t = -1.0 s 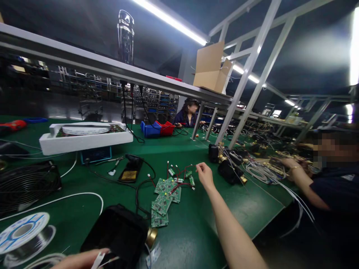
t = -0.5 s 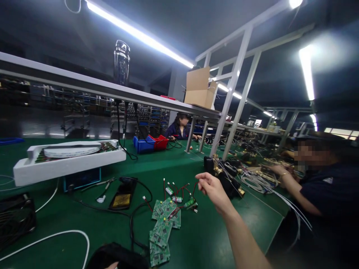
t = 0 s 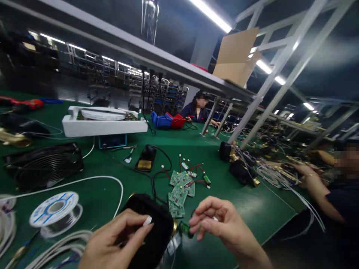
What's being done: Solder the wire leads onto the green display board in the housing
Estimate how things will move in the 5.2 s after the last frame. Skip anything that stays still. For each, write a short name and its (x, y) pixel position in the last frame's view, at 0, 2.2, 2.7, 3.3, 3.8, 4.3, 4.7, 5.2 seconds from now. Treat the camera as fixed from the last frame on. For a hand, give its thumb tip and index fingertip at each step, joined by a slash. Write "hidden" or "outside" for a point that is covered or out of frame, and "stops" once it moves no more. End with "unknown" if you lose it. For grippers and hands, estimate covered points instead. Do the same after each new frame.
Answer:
small green battery with red lead: (186, 229) hidden hidden (207, 249) (192, 230) (195, 218) (193, 225) (190, 226)

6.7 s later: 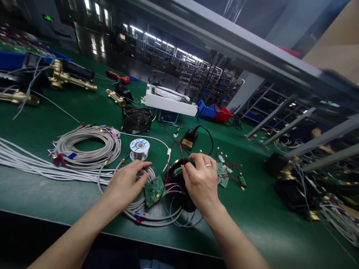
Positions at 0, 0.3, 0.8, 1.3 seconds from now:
left hand: (150, 172)/(152, 164) (170, 168)/(172, 167) (182, 167)/(176, 169) (158, 166)/(154, 163)
right hand: (184, 163)/(185, 168) (184, 162)/(183, 166) (186, 163)/(183, 166) (195, 172)/(194, 175)

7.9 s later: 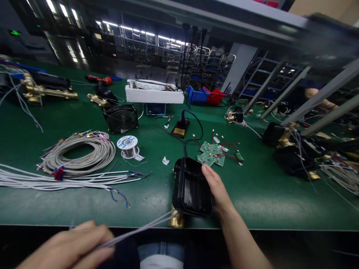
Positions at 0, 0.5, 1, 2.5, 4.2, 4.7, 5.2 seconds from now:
black meter housing with brass fitting and gray leads: (192, 188) (188, 180) (186, 177) (182, 176) (186, 174) (184, 170) (182, 170)
green display circuit board: hidden hidden hidden hidden (214, 153) (211, 155) (235, 147)
right hand: (200, 165)/(196, 165) (194, 156)/(193, 160) (190, 153)/(188, 158) (178, 161)/(177, 164) (193, 167)/(194, 161) (200, 160)/(207, 150) (242, 143)/(237, 152)

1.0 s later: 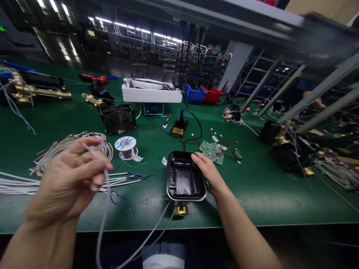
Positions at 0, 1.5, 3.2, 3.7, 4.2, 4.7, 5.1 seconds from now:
black meter housing with brass fitting and gray leads: (186, 178) (183, 178) (187, 175) (185, 171) stops
green display circuit board: hidden hidden (214, 153) (210, 154) (234, 146) (269, 141) (203, 151)
right hand: (190, 154)/(189, 158) (179, 162)/(178, 165) (194, 168)/(194, 161) (199, 160)/(207, 150) (241, 142)/(237, 152) (287, 132)/(279, 140) (196, 136)/(194, 142)

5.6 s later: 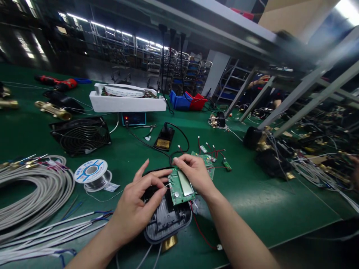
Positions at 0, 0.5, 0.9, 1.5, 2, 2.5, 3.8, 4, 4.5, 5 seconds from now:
blue-handled soldering iron: (166, 129) (168, 129) (201, 126) (229, 178) (227, 178) (226, 178) (218, 173) (226, 169) (227, 182) (225, 183)
right hand: (174, 157)/(174, 166) (162, 130)/(163, 126) (197, 120)/(193, 122) (242, 166)/(231, 172) (236, 167)/(227, 173) (235, 167)/(226, 174) (220, 172)/(219, 168) (234, 167)/(228, 165) (234, 174)/(230, 176) (233, 174)/(229, 177)

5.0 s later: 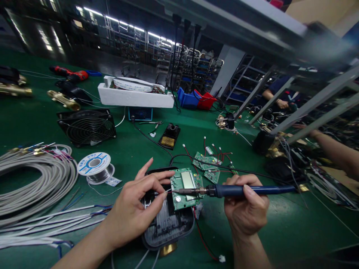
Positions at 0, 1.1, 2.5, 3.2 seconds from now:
blue-handled soldering iron: (234, 191) (201, 176) (202, 176) (238, 187)
right hand: (245, 183)/(240, 186) (187, 196)/(190, 177) (186, 197)/(189, 176) (250, 179)/(237, 179)

